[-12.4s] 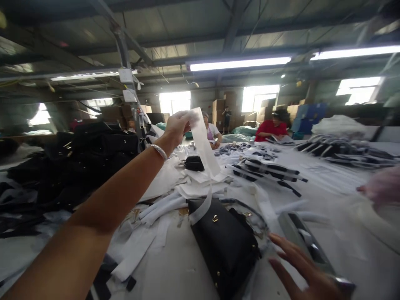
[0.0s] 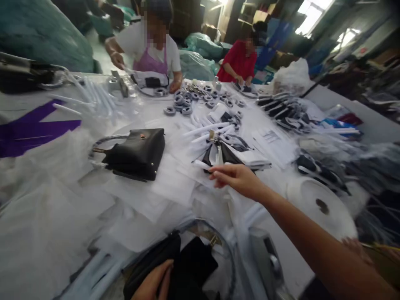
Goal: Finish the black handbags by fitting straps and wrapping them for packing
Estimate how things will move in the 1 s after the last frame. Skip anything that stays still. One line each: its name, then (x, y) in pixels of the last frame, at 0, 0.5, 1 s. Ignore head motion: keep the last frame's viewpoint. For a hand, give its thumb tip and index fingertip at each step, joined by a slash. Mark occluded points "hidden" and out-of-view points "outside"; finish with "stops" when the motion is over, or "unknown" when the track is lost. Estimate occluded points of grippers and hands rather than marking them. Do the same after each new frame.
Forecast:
long white foam strip: (242, 246) (275, 283) (267, 284)
right hand: (212, 174)/(209, 171) outside outside

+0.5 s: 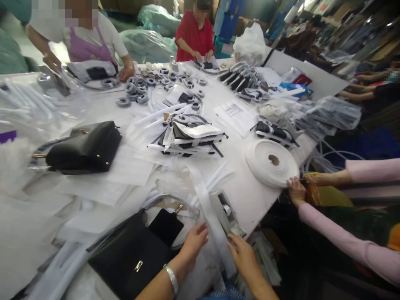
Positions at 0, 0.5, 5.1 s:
long white foam strip: (214, 221) (217, 225) (202, 207)
right hand: (229, 242)/(225, 236) (226, 251)/(224, 240) (193, 239)/(186, 234)

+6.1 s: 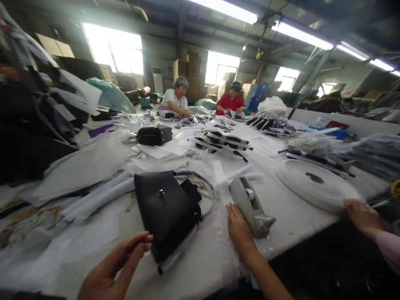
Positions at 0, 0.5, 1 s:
long white foam strip: (226, 203) (234, 219) (234, 219)
right hand: (232, 217)/(226, 205) (195, 208)/(196, 197) (212, 278)/(204, 269)

